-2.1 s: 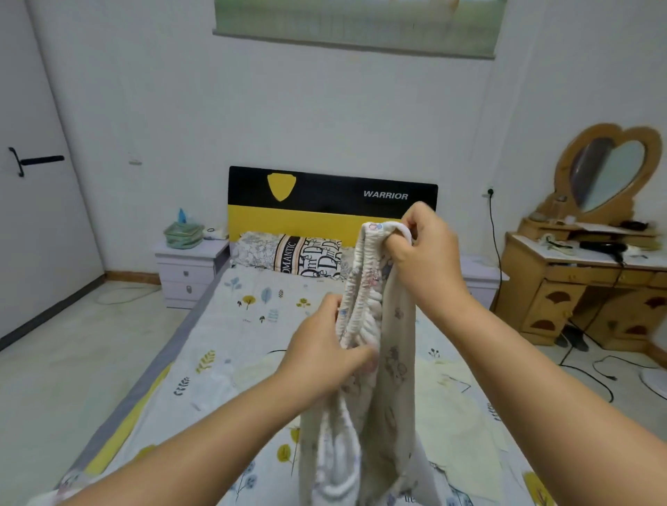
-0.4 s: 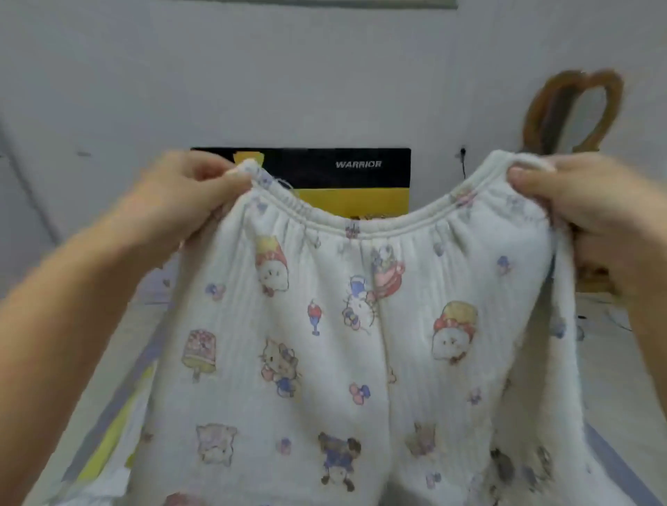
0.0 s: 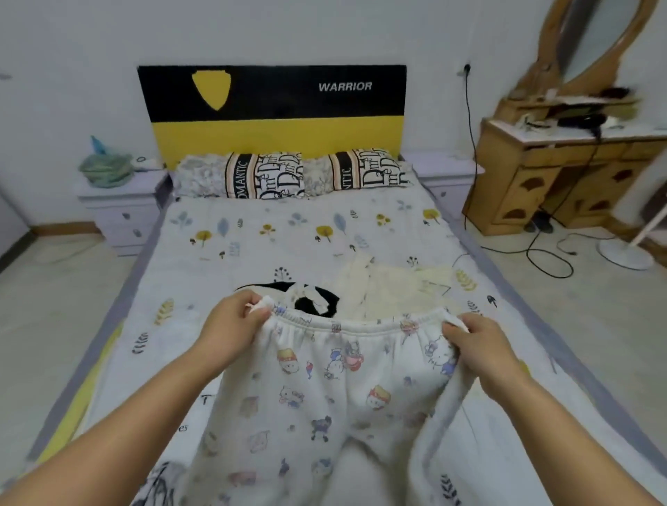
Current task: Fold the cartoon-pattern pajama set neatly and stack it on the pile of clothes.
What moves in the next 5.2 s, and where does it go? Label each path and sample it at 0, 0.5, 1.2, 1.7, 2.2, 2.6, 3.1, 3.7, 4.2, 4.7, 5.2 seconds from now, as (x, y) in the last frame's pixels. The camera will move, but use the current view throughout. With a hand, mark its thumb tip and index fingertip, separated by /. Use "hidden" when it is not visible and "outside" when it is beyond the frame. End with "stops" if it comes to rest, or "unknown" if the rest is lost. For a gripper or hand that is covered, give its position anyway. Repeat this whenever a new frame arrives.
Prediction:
white cartoon-print pajama pants: (323, 428) (379, 408) (428, 413) (470, 411) (429, 405) (431, 439) (423, 447) (397, 475) (390, 477) (381, 463) (375, 451)
left hand: (265, 306)/(264, 315) (356, 298)/(350, 304) (411, 342)/(396, 330) (456, 326)/(449, 314) (464, 439)/(463, 414) (442, 486)/(428, 489) outside outside outside (220, 456)/(214, 449) outside/(346, 475)
right hand: (445, 329)/(457, 340) (491, 349)/(487, 361) (500, 386)/(517, 397) (572, 414)/(585, 419) (512, 430)/(511, 416) (485, 482)/(503, 475) outside outside outside outside outside/(366, 484)

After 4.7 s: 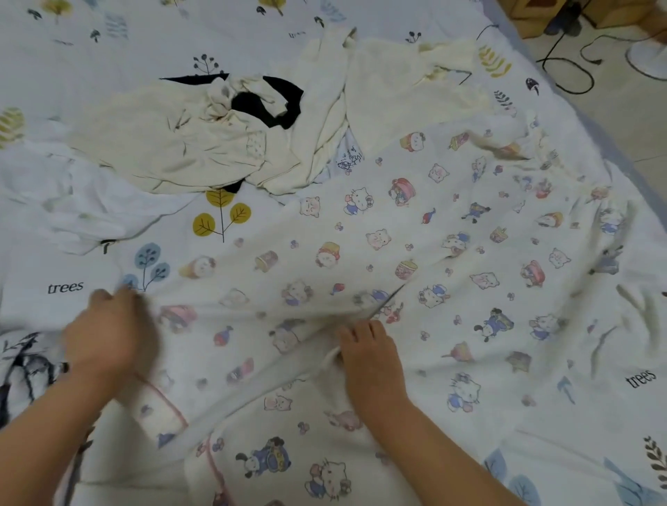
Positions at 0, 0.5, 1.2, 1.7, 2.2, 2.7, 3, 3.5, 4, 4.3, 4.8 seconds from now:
white cartoon-print pajama pants: (380, 300) (371, 287) (407, 271) (423, 255) (438, 207) (416, 221) (447, 204) (487, 274) (429, 281) (467, 285) (401, 295)
left hand: (131, 318)/(121, 310) (326, 364)/(331, 321) (517, 309)/(506, 303) (536, 290)/(516, 283) (405, 140)/(405, 152) (389, 150)/(383, 147) (406, 141)/(405, 152) (478, 210)/(474, 188) (485, 254)/(471, 228) (445, 297)/(445, 279) (366, 307)/(371, 297)
right hand: (351, 387)/(345, 360) (376, 355)/(360, 327) (596, 276)/(565, 243) (632, 244)/(619, 226) (526, 111)/(539, 103) (498, 145)/(511, 145) (552, 135)/(572, 148) (636, 222)/(656, 213) (570, 261)/(576, 237) (537, 274)/(527, 258) (420, 316)/(413, 296)

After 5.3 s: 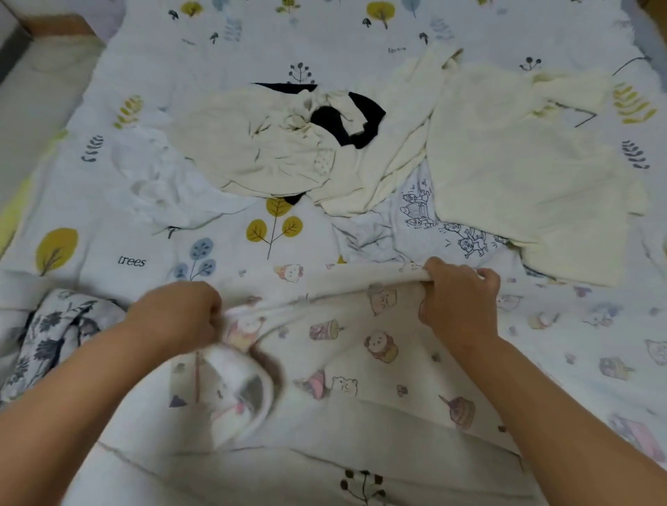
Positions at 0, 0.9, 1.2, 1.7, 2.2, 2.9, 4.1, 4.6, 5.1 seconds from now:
white cartoon-print pajama pants: (406, 344) (439, 334) (379, 333) (390, 335) (481, 364) (529, 358) (546, 366) (519, 366) (521, 376)
left hand: (211, 317)/(207, 321) (208, 319)/(188, 343) (143, 332)/(131, 325) (153, 338)/(136, 329) (367, 342)/(379, 293) (316, 340)/(300, 335) (338, 317)/(323, 293) (474, 372)/(461, 325) (505, 388)/(486, 341)
right hand: (435, 285)/(427, 274) (369, 328)/(379, 294) (343, 390)/(360, 340) (344, 382)/(353, 335) (443, 329)/(421, 326) (466, 345)/(494, 322) (463, 373)/(490, 333) (505, 375)/(509, 338) outside

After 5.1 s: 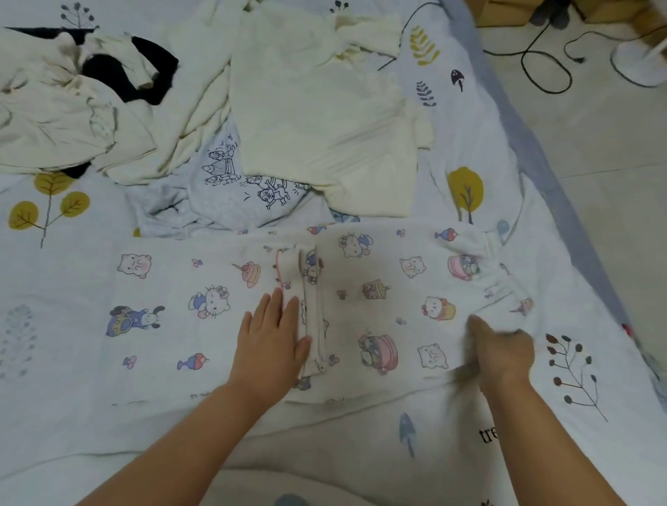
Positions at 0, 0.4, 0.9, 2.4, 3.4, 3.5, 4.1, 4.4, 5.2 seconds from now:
white cartoon-print pajama pants: (328, 313) (307, 315) (212, 319) (227, 306) (178, 323) (179, 322) outside hidden hidden
left hand: (306, 328)/(292, 288) (284, 301)/(292, 289) (172, 308)/(167, 299) (215, 250)/(190, 220) (135, 312)/(116, 282) (139, 321)/(102, 290) (46, 332)/(20, 285) outside unknown
right hand: (472, 317)/(496, 331) (399, 285)/(410, 286) (153, 406)/(154, 355) (317, 355)/(324, 345) (275, 301)/(286, 272) (279, 294)/(310, 263) (184, 303)/(198, 296) outside unknown

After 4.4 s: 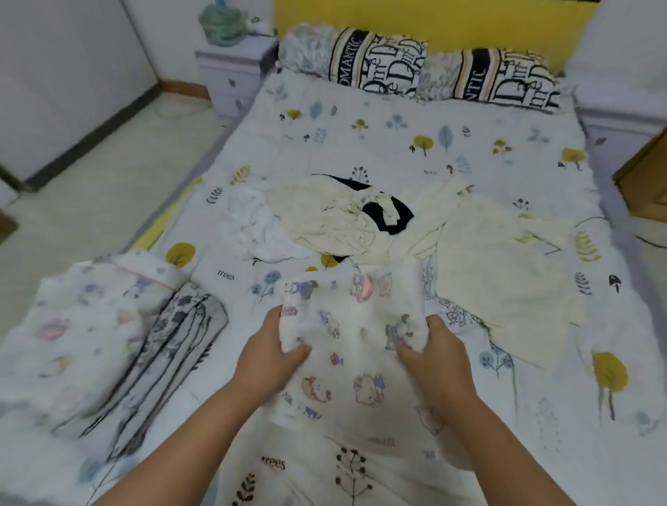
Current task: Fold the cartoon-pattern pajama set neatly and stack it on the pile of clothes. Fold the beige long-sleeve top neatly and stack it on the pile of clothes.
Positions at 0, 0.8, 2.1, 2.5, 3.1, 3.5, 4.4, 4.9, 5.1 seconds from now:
white cartoon-print pajama pants: (354, 355) outside (13, 330) (44, 328) (3, 326) stops
left hand: (308, 342)/(291, 304) (1, 372)/outside (35, 342)/(9, 322) (90, 299)/(88, 274) (56, 300)/(71, 291) (129, 295)/(140, 287) (343, 281)/(346, 273) (321, 252)/(329, 232) (320, 250)/(329, 232)
right hand: (396, 335)/(410, 332) (94, 290)/(106, 274) (82, 320)/(107, 280) (25, 389)/(83, 366) (54, 353)/(73, 335) (177, 337)/(191, 317) (414, 292)/(409, 290) (352, 257)/(356, 233) (348, 252)/(350, 234)

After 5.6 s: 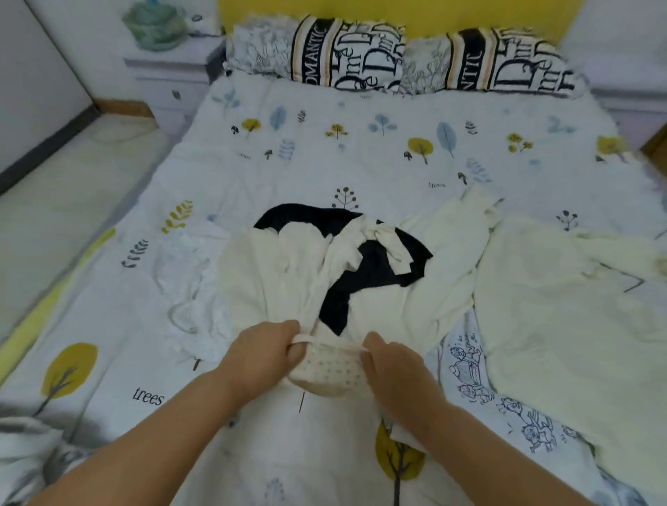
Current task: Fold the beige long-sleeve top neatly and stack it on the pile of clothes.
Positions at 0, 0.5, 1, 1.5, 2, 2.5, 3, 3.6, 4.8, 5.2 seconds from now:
beige long-sleeve top: (302, 292) (306, 399) hidden hidden hidden hidden hidden hidden hidden hidden

